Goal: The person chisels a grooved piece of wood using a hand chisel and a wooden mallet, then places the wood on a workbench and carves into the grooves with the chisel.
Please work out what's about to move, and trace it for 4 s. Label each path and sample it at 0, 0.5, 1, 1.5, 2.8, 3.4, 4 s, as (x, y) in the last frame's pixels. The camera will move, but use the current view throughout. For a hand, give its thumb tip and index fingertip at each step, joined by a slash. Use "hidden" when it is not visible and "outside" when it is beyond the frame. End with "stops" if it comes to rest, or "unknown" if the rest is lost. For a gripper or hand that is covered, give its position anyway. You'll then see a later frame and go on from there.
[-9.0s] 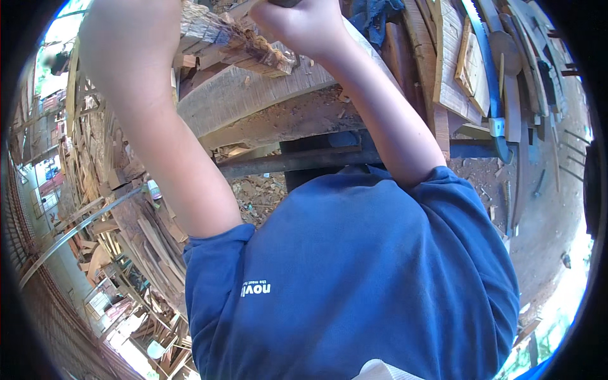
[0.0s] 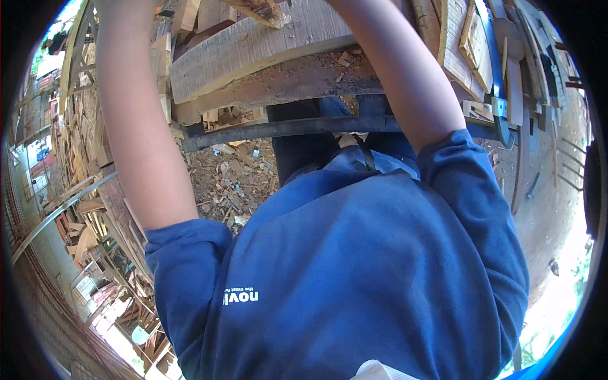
grooved piece of wood: hidden (261, 5) (250, 3) (249, 3) (241, 3) (225, 3) outside
wood-handled chisel: hidden (292, 5) (292, 7) (291, 3) (291, 5) (281, 0) (286, 4)

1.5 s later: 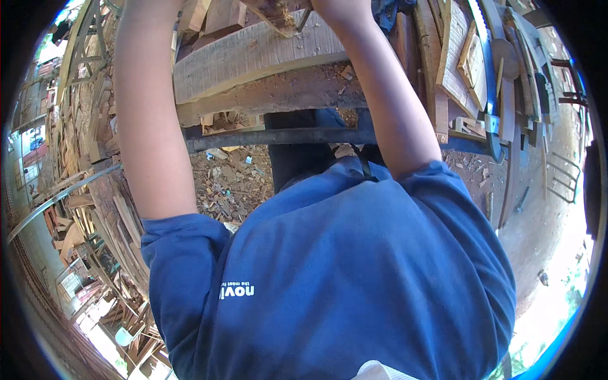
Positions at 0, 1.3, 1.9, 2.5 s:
grooved piece of wood: (268, 13) (260, 12) (244, 10) (268, 7)

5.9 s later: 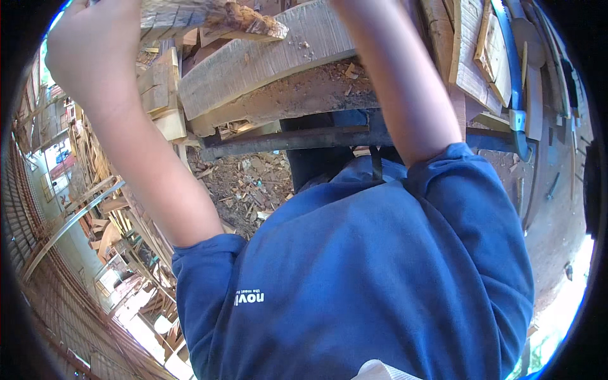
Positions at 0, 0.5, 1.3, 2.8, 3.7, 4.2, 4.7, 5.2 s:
grooved piece of wood: (201, 19) (196, 23) (196, 28) (252, 83) (231, 171) (236, 199) (293, 152) (306, 138)
wood-handled chisel: hidden hidden (273, 23) (506, 147) (509, 175) (517, 184) (463, 143) (427, 126)

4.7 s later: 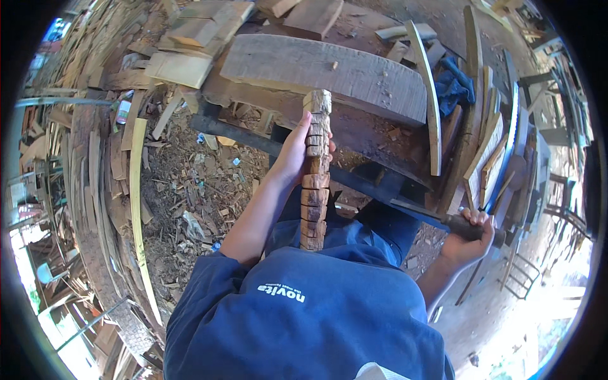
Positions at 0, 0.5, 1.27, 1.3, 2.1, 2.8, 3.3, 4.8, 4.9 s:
grooved piece of wood: (315, 169) (333, 164) (322, 160) (321, 161) (324, 161) (322, 161) (309, 153) (332, 39) (335, 34)
wood-handled chisel: (453, 223) (445, 201) (433, 186) (432, 186) (423, 187) (426, 190) (360, 187) (405, 200) (403, 202)
left hand: (304, 111)/(328, 125) (342, 112)/(339, 115) (314, 113)/(347, 122) (314, 113)/(347, 122) (321, 98)/(338, 111) (313, 116)/(334, 124) (314, 174)/(288, 148) (299, 11)/(312, 2) outside
right hand: (490, 220)/(490, 222) (487, 200)/(486, 200) (448, 184)/(457, 187) (447, 184)/(456, 187) (428, 183)/(436, 184) (425, 180)/(432, 181) (336, 212)/(331, 201) (378, 229)/(402, 200) (382, 229)/(405, 204)

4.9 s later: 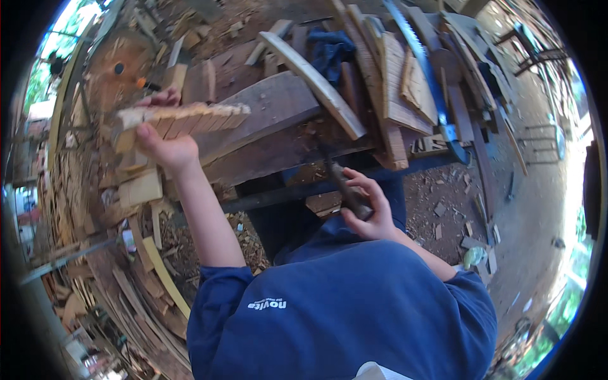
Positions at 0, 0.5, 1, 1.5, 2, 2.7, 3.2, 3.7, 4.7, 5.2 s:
grooved piece of wood: (182, 120) (184, 90) (182, 100) (190, 104) (204, 85) (204, 84) (205, 80) (201, 81) stops
wood-handled chisel: (342, 180) (338, 170) (330, 156) (325, 114) (330, 87) (230, 68) (217, 71) (227, 63) (222, 53) (220, 53)
long pale wooden stick (mallet): (314, 83) (314, 83) (314, 83) (314, 83) (314, 83) (314, 83) (314, 83) (314, 83) (300, 38) outside
left hand: (134, 129)/(152, 99) (104, 83)/(156, 61) (100, 96)/(150, 70) (103, 107)/(155, 75) (126, 76)/(176, 56) (147, 47)/(168, 47) (174, 49)/(170, 41) (217, 58)/(194, 41) (223, 56)/(196, 46) (223, 57)/(185, 41)
right hand: (341, 214)/(345, 181) (338, 192)/(346, 164) (321, 171)/(329, 142) (302, 114)/(313, 104) (307, 64)/(326, 56) (201, 10)/(211, 17) (170, 22)/(188, 22) (202, 43)/(208, 24) (344, 76)/(351, 69) (297, 26)/outside

